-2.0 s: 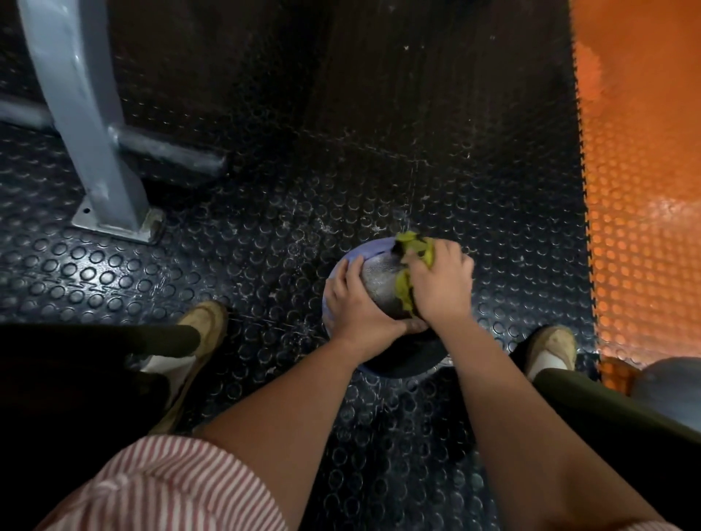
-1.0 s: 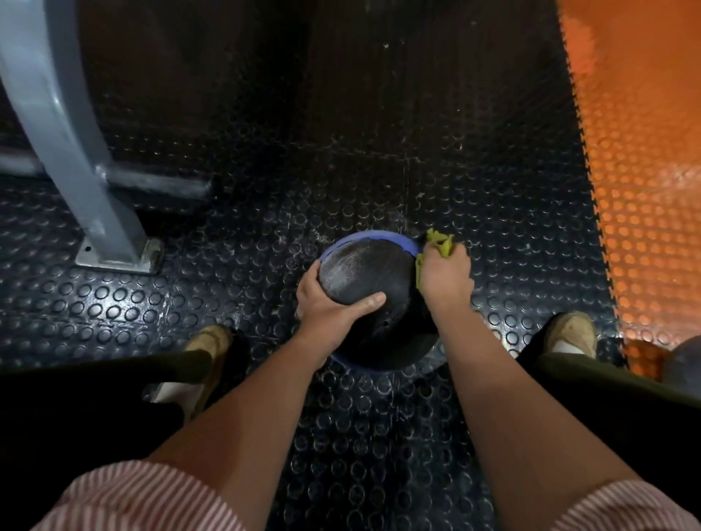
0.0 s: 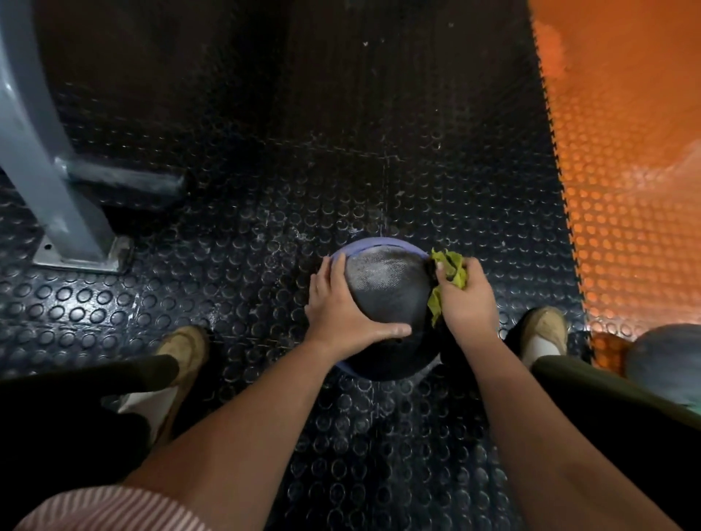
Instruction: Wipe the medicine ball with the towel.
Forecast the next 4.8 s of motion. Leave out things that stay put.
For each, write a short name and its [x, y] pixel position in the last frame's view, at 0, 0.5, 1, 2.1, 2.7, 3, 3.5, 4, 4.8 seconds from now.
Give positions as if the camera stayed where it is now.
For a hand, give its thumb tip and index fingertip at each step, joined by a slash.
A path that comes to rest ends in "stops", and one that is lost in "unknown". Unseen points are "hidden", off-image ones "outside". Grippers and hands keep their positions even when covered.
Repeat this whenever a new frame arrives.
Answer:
blue and black medicine ball: [383, 308] [376, 308] [377, 303] [390, 312] [402, 307] [400, 307] [394, 309] [393, 306] [402, 304]
yellow-green and black towel: [445, 278] [342, 284] [352, 278] [392, 269] [447, 266] [414, 261] [369, 289] [383, 272] [406, 266]
left hand: [407, 325]/[341, 247] [382, 336]/[317, 277] [378, 306]/[317, 260] [417, 336]/[355, 261] [432, 327]/[355, 256] [420, 330]/[341, 267] [404, 335]/[352, 279] [406, 327]/[338, 267] [411, 313]/[345, 261]
right hand: [438, 258]/[441, 267] [344, 304]/[346, 290] [353, 304]/[338, 281] [375, 270]/[381, 262] [442, 244]/[439, 247] [399, 252]/[409, 244] [369, 306]/[354, 286] [377, 286]/[370, 269] [382, 269]/[394, 260]

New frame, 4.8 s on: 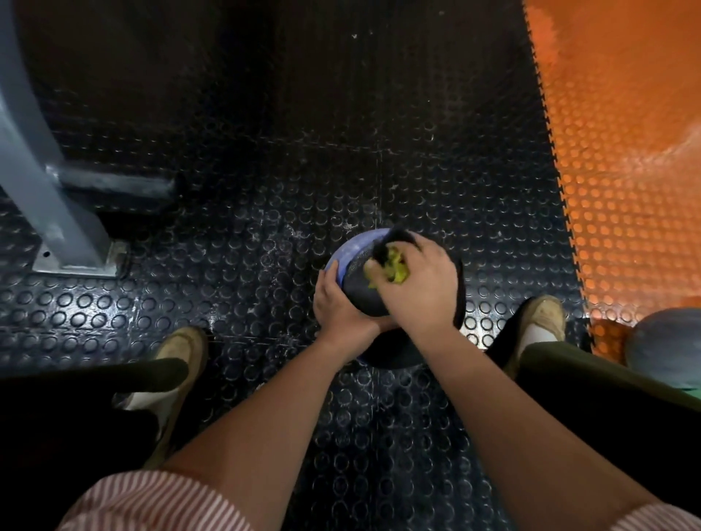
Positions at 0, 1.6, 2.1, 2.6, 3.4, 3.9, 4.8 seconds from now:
blue and black medicine ball: [394, 298] hidden [404, 301] [399, 304] [399, 303] [403, 301] [393, 324]
yellow-green and black towel: [396, 261] [364, 277] [429, 257] [373, 257] [385, 255] [400, 248] [464, 303]
right hand: [372, 264]/[385, 254] [361, 279]/[362, 273] [423, 232]/[432, 235] [370, 256]/[375, 239] [385, 256]/[389, 239] [392, 245]/[407, 243] [456, 273]/[440, 289]

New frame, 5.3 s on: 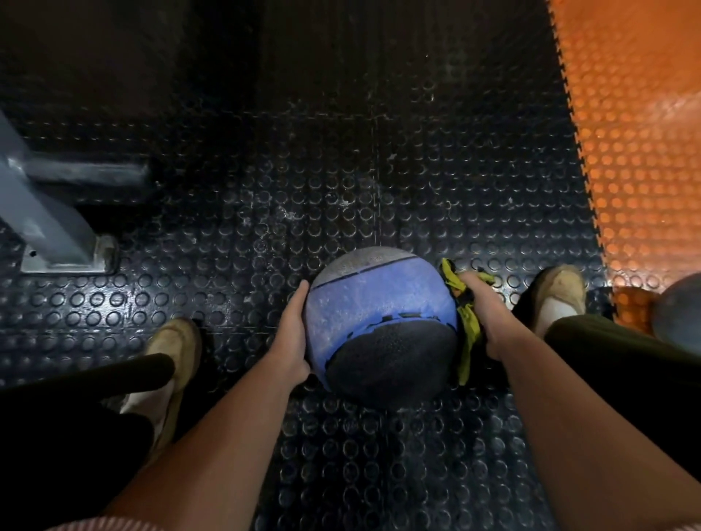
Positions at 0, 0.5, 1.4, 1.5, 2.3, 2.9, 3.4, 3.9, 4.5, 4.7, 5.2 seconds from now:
blue and black medicine ball: [382, 327] [313, 320] [281, 338] [279, 334] [285, 340] [286, 338] [289, 335] [294, 338] [302, 332] [305, 333] [311, 318]
yellow-green and black towel: [464, 310] [386, 294] [359, 284] [353, 279] [353, 274] [291, 263] [350, 261] [294, 282] [306, 301] [313, 292] [308, 287]
left hand: [308, 281]/[343, 292] [249, 255]/[255, 248] [234, 309]/[252, 287] [232, 300]/[253, 282] [244, 317]/[258, 295] [251, 314]/[259, 297] [261, 305]/[276, 290] [259, 306]/[275, 280] [260, 295]/[281, 265] [268, 297]/[285, 266] [259, 277]/[279, 251]
right hand: [451, 273]/[430, 291] [382, 266]/[377, 275] [335, 256]/[341, 278] [329, 255]/[335, 273] [323, 254]/[320, 271] [278, 260]/[291, 255] [328, 248]/[323, 264] [282, 285]/[305, 263] [293, 318]/[318, 264] [286, 282]/[329, 253] [289, 311]/[305, 271]

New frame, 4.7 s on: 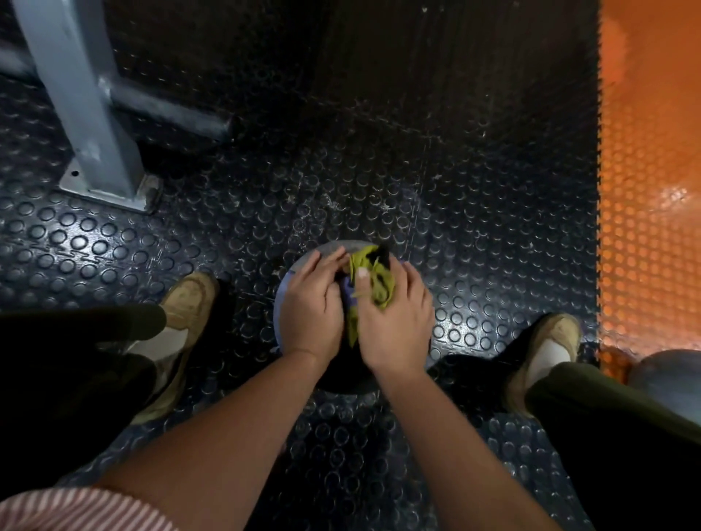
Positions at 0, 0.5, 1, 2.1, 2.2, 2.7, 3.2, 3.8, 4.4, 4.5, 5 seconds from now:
blue and black medicine ball: [350, 315] [355, 304] [354, 310] [361, 298] [360, 297] [360, 301] [358, 321] [368, 334] [357, 340] stops
yellow-green and black towel: [372, 279] [369, 274] [367, 233] [360, 227] [351, 213] [415, 257] [376, 255] [386, 268] [412, 300] [413, 285] [404, 281]
left hand: [326, 274]/[345, 250] [317, 253]/[339, 235] [317, 268]/[335, 247] [329, 251]/[347, 227] [327, 252]/[342, 230] [304, 260]/[327, 242] [331, 278]/[347, 261] [342, 256]/[345, 251] [304, 276]/[307, 257] [303, 268]/[305, 249] [306, 284]/[311, 265]
right hand: [359, 264]/[389, 248] [349, 291]/[367, 259] [372, 228]/[381, 218] [359, 237]/[369, 212] [356, 221]/[364, 205] [413, 263]/[417, 242] [379, 256]/[385, 240] [386, 277]/[397, 260] [407, 281]/[391, 296] [406, 267]/[398, 274] [402, 267]/[402, 269]

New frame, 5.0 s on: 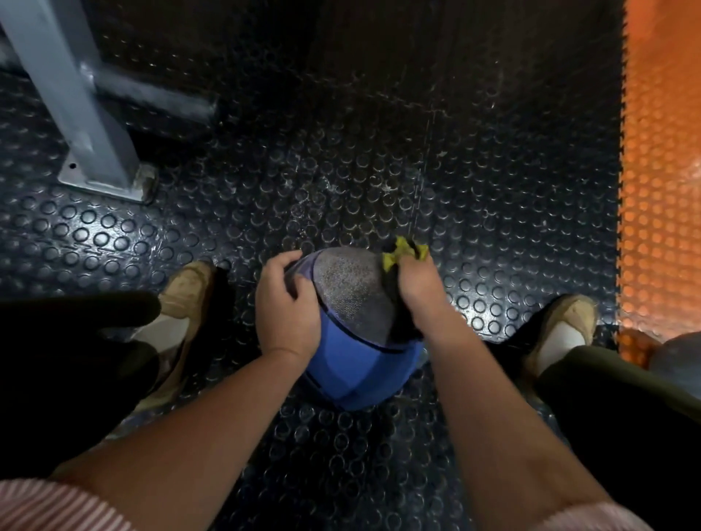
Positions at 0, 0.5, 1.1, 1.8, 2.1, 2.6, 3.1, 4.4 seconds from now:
blue and black medicine ball: [354, 327] [356, 325] [363, 335] [357, 335] [357, 334] [358, 332] [364, 335] [366, 335]
yellow-green and black towel: [402, 265] [395, 258] [411, 275] [361, 286] [350, 261] [350, 285] [376, 321] [367, 315]
left hand: [297, 270]/[301, 251] [312, 262]/[310, 235] [328, 291]/[337, 280] [316, 280]/[329, 271] [315, 285]/[328, 280] [309, 286]/[324, 270] [325, 281]/[343, 275] [317, 282]/[338, 269]
right hand: [399, 251]/[400, 252] [388, 254]/[398, 253] [396, 256]/[390, 271] [362, 306]/[357, 288] [355, 246]/[358, 244] [350, 280]/[351, 261] [363, 320]/[366, 320] [356, 303]/[358, 306]

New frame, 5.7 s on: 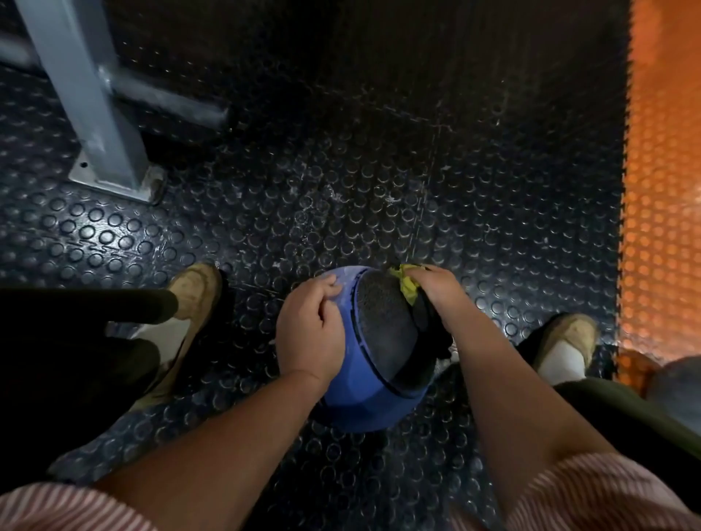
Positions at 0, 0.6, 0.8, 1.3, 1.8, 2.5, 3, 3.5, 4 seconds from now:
yellow-green and black towel: [415, 293] [401, 290] [410, 293] [393, 281] [373, 287] [361, 275] [413, 285] [423, 292] [366, 284]
left hand: [322, 299]/[341, 293] [329, 301]/[340, 305] [326, 294]/[336, 300] [324, 291]/[332, 298] [318, 289]/[328, 296] [302, 280]/[315, 283] [311, 280]/[317, 285] [320, 305]/[327, 295] [338, 290]/[334, 297]
right hand: [402, 271]/[400, 272] [376, 264]/[379, 266] [376, 264]/[376, 274] [370, 260]/[368, 258] [355, 266]/[355, 263] [360, 269]/[362, 260] [400, 260]/[394, 270] [411, 282]/[404, 288] [355, 284]/[358, 267]

